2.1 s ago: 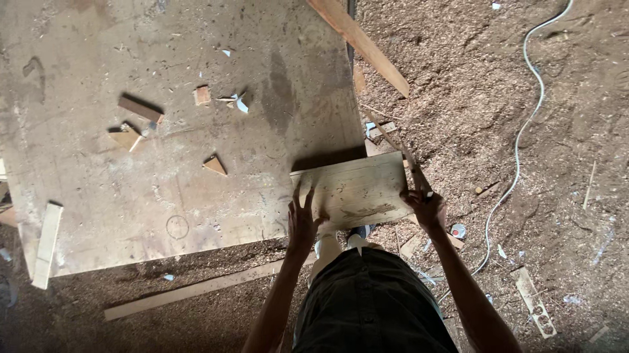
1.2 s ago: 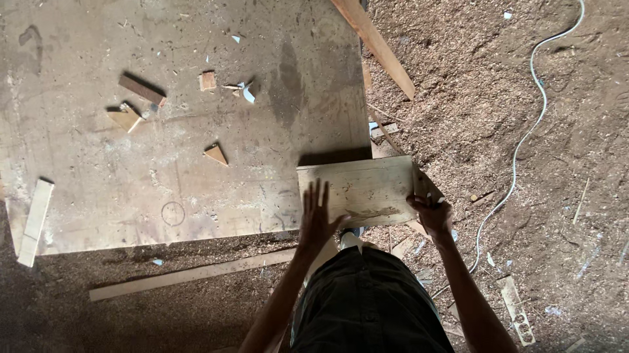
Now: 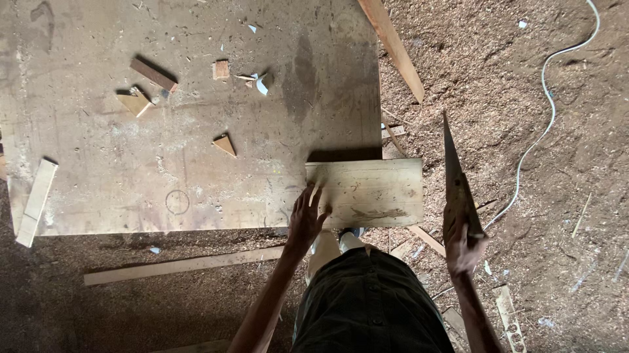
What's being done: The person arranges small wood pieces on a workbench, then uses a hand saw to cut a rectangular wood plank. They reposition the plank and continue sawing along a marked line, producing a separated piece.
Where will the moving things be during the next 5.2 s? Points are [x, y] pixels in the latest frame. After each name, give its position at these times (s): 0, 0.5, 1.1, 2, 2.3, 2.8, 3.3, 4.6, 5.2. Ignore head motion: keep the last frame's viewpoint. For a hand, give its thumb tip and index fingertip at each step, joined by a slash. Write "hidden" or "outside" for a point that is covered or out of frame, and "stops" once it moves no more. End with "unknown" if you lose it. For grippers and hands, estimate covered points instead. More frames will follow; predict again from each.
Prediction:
pale rectangular wood plank: [365, 193] [368, 192] [371, 192] [379, 194] [378, 193] [377, 193] [376, 191] [377, 192] [378, 203]
hand saw: [458, 186] [412, 191] [413, 192] [420, 190] [415, 192] [412, 191] [404, 189] [407, 191] [411, 206]
left hand: [332, 209]/[320, 186] [333, 212]/[323, 184] [338, 212]/[326, 186] [343, 212]/[335, 187] [342, 212]/[334, 186] [343, 215]/[333, 190] [355, 203]/[340, 175] [380, 206]/[377, 171] [378, 198]/[382, 179]
right hand: [460, 217]/[463, 218] [421, 229]/[425, 226] [454, 238]/[437, 229] [460, 231]/[445, 225] [440, 231]/[435, 229] [431, 230]/[430, 228] [442, 232]/[428, 224] [412, 221]/[406, 233] [418, 237]/[412, 251]

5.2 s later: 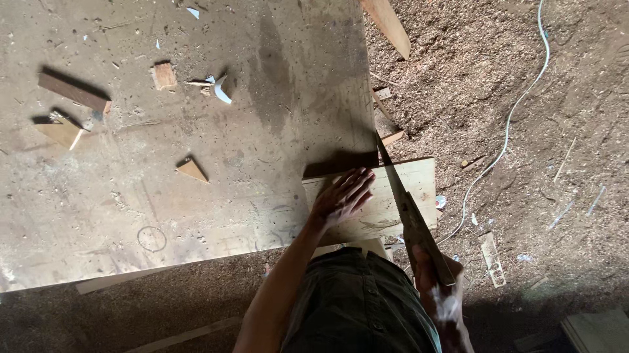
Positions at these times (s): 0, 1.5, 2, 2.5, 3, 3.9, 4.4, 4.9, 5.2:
hand saw: [410, 214] [396, 194] [407, 197] [397, 170] [415, 217] [397, 169] [399, 169] [408, 233] [417, 253]
left hand: [370, 196]/[373, 175] [370, 199]/[371, 178] [373, 195]/[375, 175] [373, 207]/[373, 180] [373, 214]/[371, 181] [378, 219]/[373, 172] [374, 225]/[371, 171] unknown
right hand: [420, 254]/[413, 266] [395, 219]/[394, 231] [414, 241]/[419, 231] [397, 188]/[400, 203] [424, 251]/[424, 268] [396, 186]/[395, 204] [403, 183]/[398, 198] [449, 297]/[426, 291] [423, 297]/[416, 295]

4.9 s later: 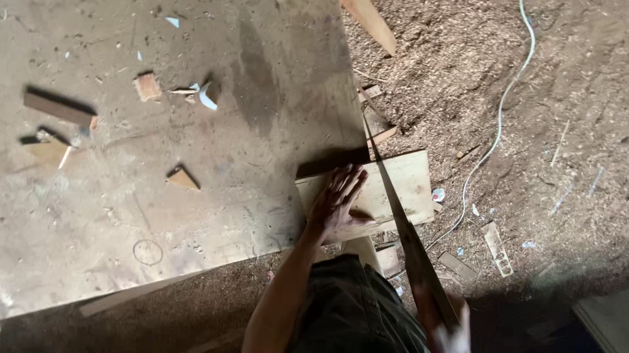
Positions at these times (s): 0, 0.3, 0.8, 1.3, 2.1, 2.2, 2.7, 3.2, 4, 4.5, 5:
pale rectangular wood plank: [367, 201] [366, 199] [366, 195] [368, 195] [364, 184] [365, 186] [362, 190] stops
hand saw: [408, 235] [417, 256] [404, 224] [388, 185] [399, 245] [415, 246] [413, 253] [415, 256] [415, 251] stops
right hand: [452, 299]/[429, 294] [426, 299]/[418, 297] [413, 260]/[406, 256] [399, 218]/[385, 219] [424, 307]/[417, 306] [438, 308]/[431, 307] [432, 315]/[427, 321] [432, 316]/[426, 318] [431, 310]/[434, 303] [438, 315]/[443, 303] [439, 321]/[443, 310]

